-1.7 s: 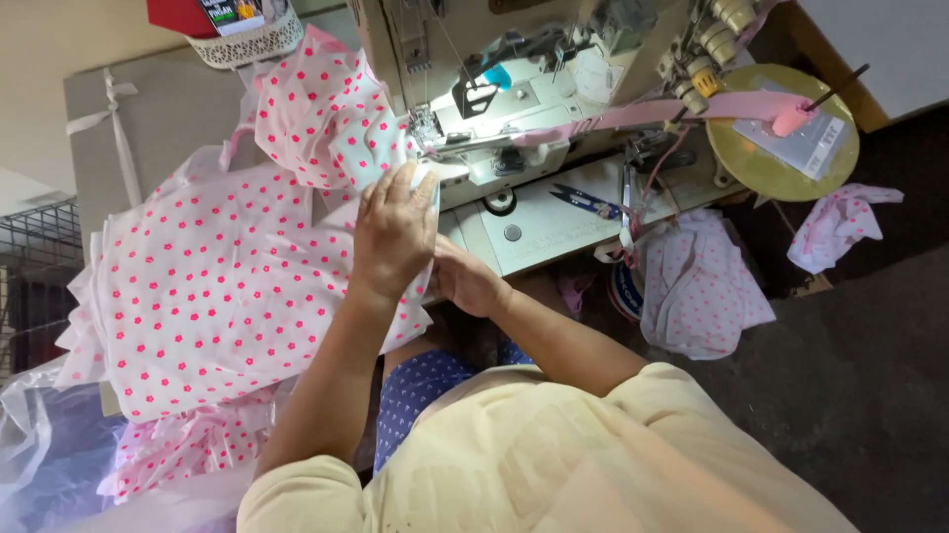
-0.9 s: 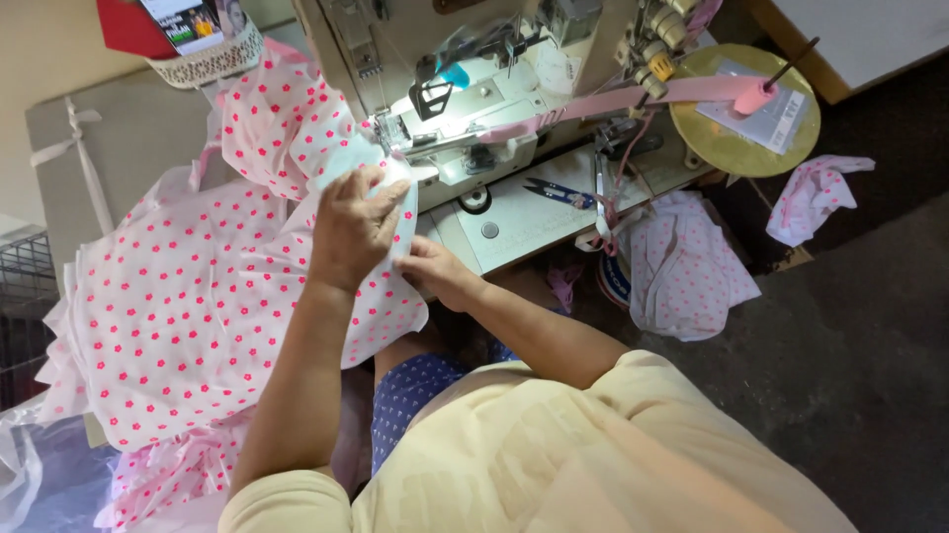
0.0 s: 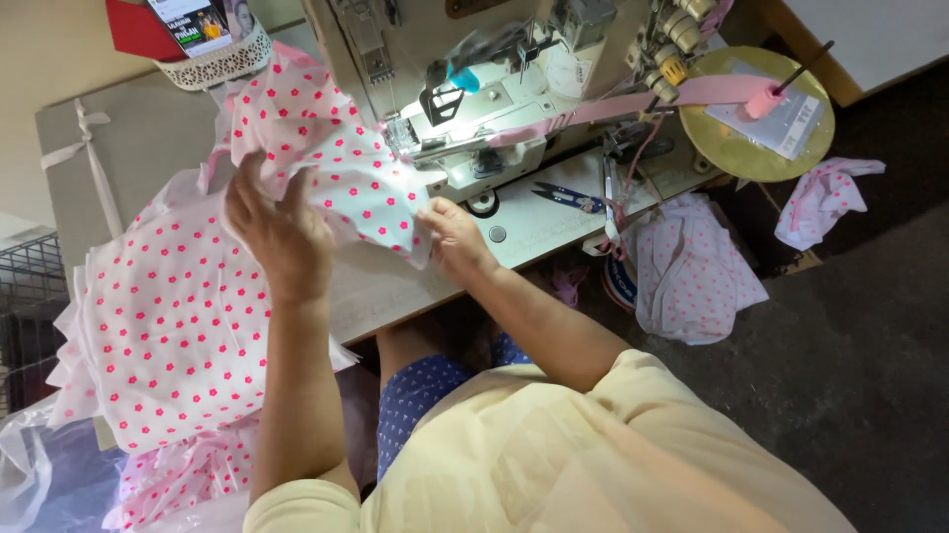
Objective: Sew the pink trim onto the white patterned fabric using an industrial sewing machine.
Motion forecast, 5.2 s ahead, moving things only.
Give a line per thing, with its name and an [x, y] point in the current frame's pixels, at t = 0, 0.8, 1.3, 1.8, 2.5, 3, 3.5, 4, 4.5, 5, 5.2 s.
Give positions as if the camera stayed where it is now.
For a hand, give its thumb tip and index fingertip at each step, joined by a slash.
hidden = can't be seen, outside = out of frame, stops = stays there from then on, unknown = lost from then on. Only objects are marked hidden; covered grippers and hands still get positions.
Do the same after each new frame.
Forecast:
white fabric piece with pink dots: [356, 192] [343, 151] [280, 107] stops
white fabric piece with pink dots: [178, 318] [178, 318] [181, 311] [160, 294] [207, 298] [236, 300] [265, 297] [368, 282] [377, 222] [359, 191] [339, 177]
left hand: [303, 181]/[311, 176] [386, 162]/[342, 127] [243, 239]/[243, 229] [256, 212]/[266, 208] [374, 205]/[380, 184] [405, 219]/[393, 177] [397, 195]/[401, 187] [404, 197]/[416, 179] [394, 283]/[392, 269] [320, 202]/[329, 205] [375, 197]/[374, 188]
right hand: [414, 213]/[418, 215] [413, 203]/[406, 224] [337, 271]/[328, 266] [286, 188]/[266, 169] [410, 247]/[390, 243] [405, 223]/[389, 220] [389, 231]/[394, 218] [425, 273]/[427, 273] [425, 253]/[431, 252] [420, 213]/[415, 208] [394, 222]/[394, 215]

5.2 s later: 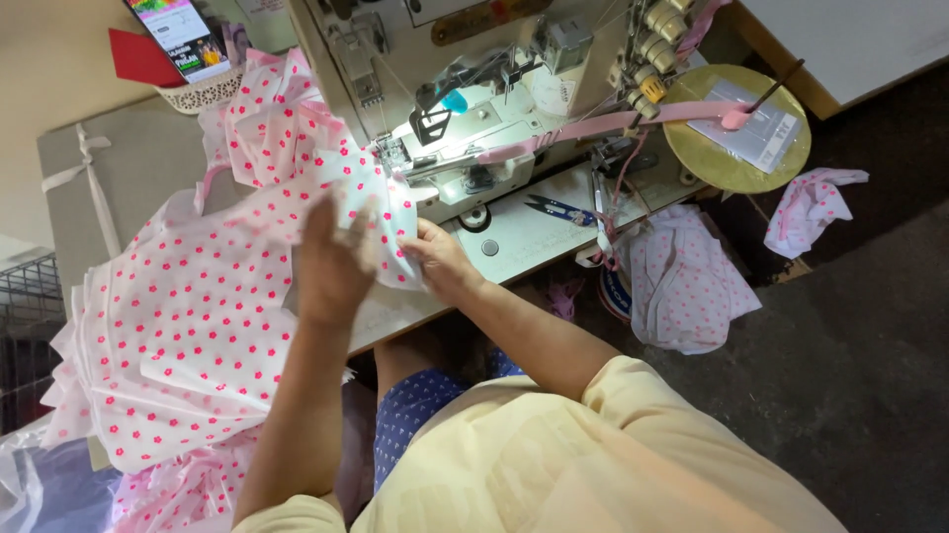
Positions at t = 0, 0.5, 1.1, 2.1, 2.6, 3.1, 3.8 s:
white fabric piece with pink dots: [338, 195] [327, 169] [318, 156] hidden hidden hidden hidden
large pink trim roll: hidden hidden hidden outside outside [840, 0] outside
left hand: [374, 214]/[373, 205] [394, 203]/[380, 172] [331, 161]/[314, 136] unknown
right hand: [392, 237]/[392, 231] [414, 221]/[411, 226] [495, 286]/[496, 299] outside outside outside outside/[904, 12]

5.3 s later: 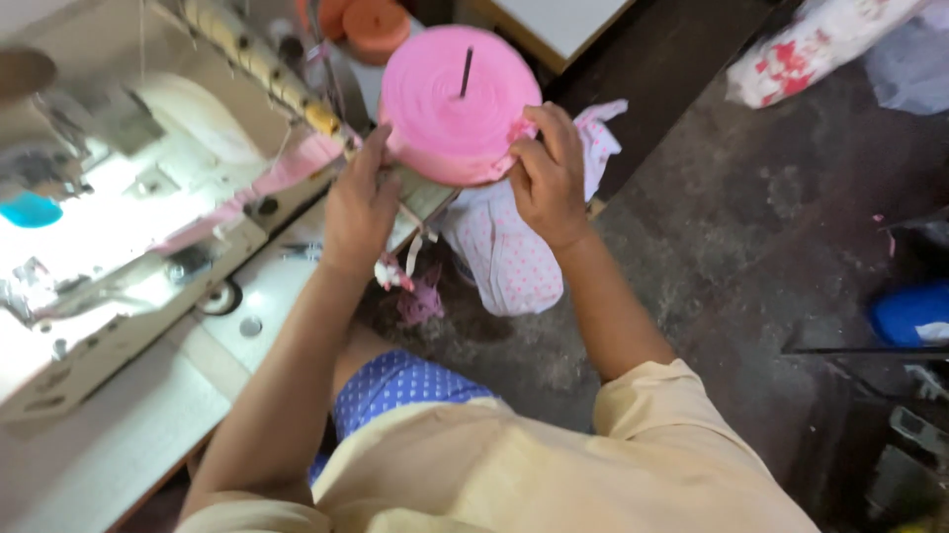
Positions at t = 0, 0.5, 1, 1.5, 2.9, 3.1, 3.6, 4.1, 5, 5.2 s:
pink trim strip: [259, 188] [259, 188] [259, 188] [259, 188] [259, 188] [259, 188] [259, 188] [241, 190] [171, 314] [170, 316]
blue thread snips: [301, 250] [301, 250] [301, 249] [302, 248] [353, 262] [340, 263] [296, 265] stops
left hand: [390, 173]/[391, 122] [373, 182]/[390, 170] [312, 233]/[340, 210] [315, 299]/[352, 281] [314, 302]/[346, 242] [287, 295]/[314, 229] [334, 301]/[347, 248] [189, 233]/[194, 232] [238, 267]/[190, 222] [234, 269]/[205, 237]
right hand: [510, 153]/[511, 152] [359, 309]/[342, 300] [328, 307]/[327, 315] [321, 276]/[327, 267] [343, 260]/[340, 267] [330, 225]/[327, 223] [328, 207]/[338, 219] [291, 197]/[298, 214] [220, 244]/[212, 252] [238, 241]/[201, 225]

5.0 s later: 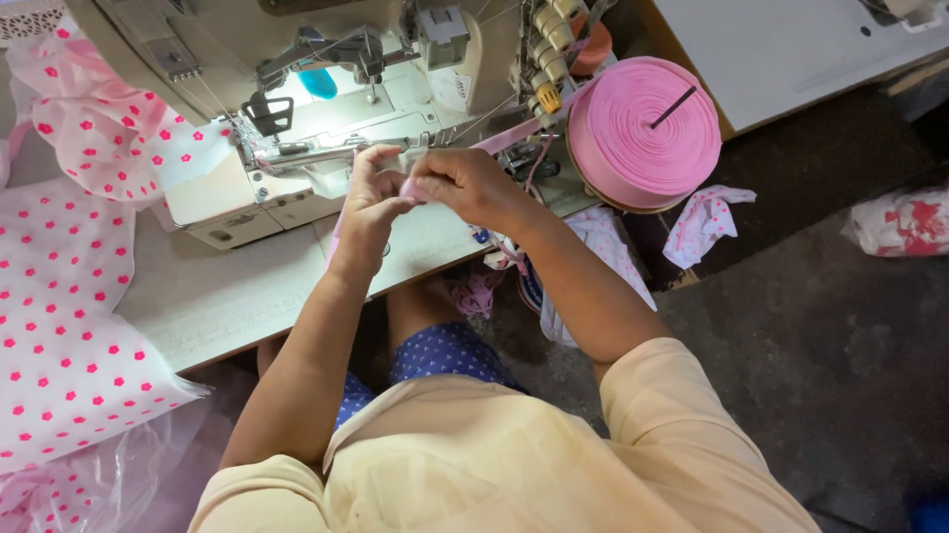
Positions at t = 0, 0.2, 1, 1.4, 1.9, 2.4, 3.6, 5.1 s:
pink trim strip: [344, 215] [343, 216] [355, 169] [362, 154] [366, 162] [363, 168] [357, 165] [372, 167]
metal tweezers: [521, 206] [521, 206] [521, 206] [521, 206] [509, 188] [515, 182] [388, 189] [389, 156]
left hand: [411, 199]/[393, 148] [405, 200]/[399, 165] [359, 201]/[365, 195] [357, 183]/[371, 155] [358, 190]/[366, 151] [358, 191]/[365, 151] [357, 189]/[361, 152] [388, 197]/[394, 178]
right hand: [419, 175]/[409, 179] [430, 178]/[411, 154] [390, 155]/[411, 173] [375, 151]/[396, 166] [497, 209]/[510, 205] [515, 204]/[512, 204] [419, 200]/[407, 178] [405, 170]/[392, 149]

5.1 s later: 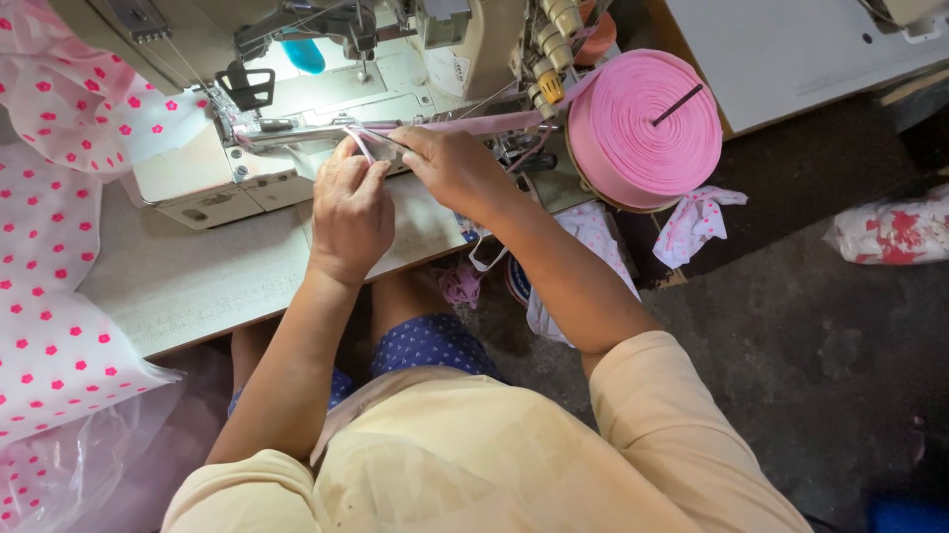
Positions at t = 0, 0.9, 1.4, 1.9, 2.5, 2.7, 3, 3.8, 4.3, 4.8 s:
pink trim strip: [363, 151] [381, 162] [410, 235] [411, 250] [368, 222] [419, 248] [403, 211] [389, 197] [387, 189] [389, 180]
metal tweezers: [383, 141] [385, 146] [354, 161] [348, 160] [344, 156] [315, 158] [351, 156] [383, 155] stops
left hand: [379, 183]/[387, 163] [398, 201]/[400, 175] [399, 206]/[393, 174] [401, 205]/[391, 170] [246, 199]/[243, 172] [237, 155]/[226, 139] [175, 144]/[180, 147] [119, 161]/[127, 170] [213, 148]/[214, 156] [189, 170]/[188, 164]
right hand: [399, 156]/[385, 132] [401, 157]/[384, 135] [383, 174]/[362, 151] [379, 180]/[356, 157] [377, 173]/[358, 155] [358, 170]/[336, 154] [380, 175]/[363, 151] [409, 179]/[394, 147] stops

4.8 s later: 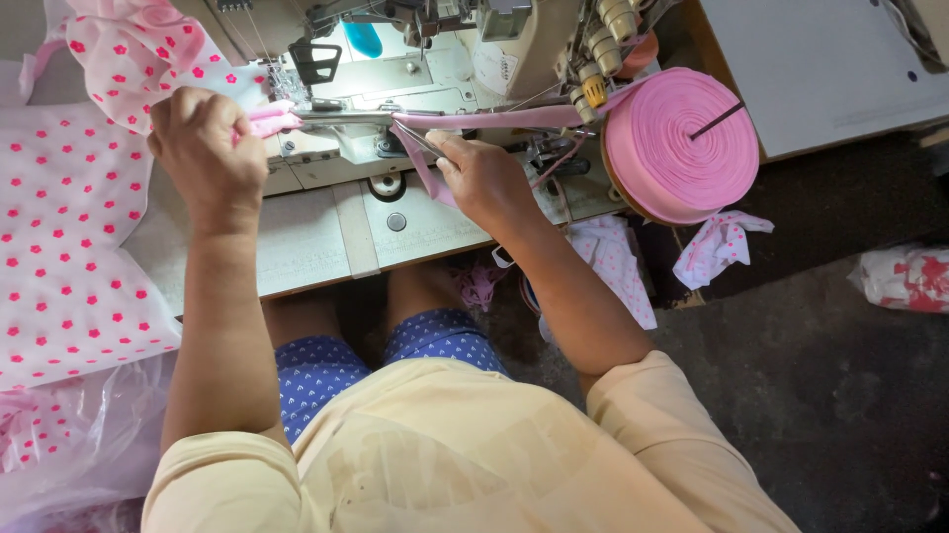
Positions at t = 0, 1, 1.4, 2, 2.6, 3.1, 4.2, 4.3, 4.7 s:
pink trim strip: [424, 170] [424, 164] [419, 145] [417, 145] [220, 140] [296, 125] [191, 154] [286, 121] [272, 98]
metal tweezers: [420, 141] [418, 140] [419, 138] [428, 138] [423, 135] [424, 137] [424, 141] [422, 141] [496, 210]
left hand: [238, 142]/[238, 135] [228, 147]/[218, 152] [267, 137]/[255, 127] [279, 124]/[277, 129] [139, 189]/[118, 186] [284, 132]/[276, 135] [281, 126]/[271, 133] [260, 126]/[260, 123] [245, 85]/[227, 83]
right hand: [443, 165]/[430, 135] [446, 161]/[431, 136] [444, 165]/[432, 135] [453, 166]/[441, 136] [451, 161]/[438, 134] [449, 162]/[437, 136] [446, 163]/[435, 140] [451, 170]/[439, 141] [515, 227]/[511, 216]

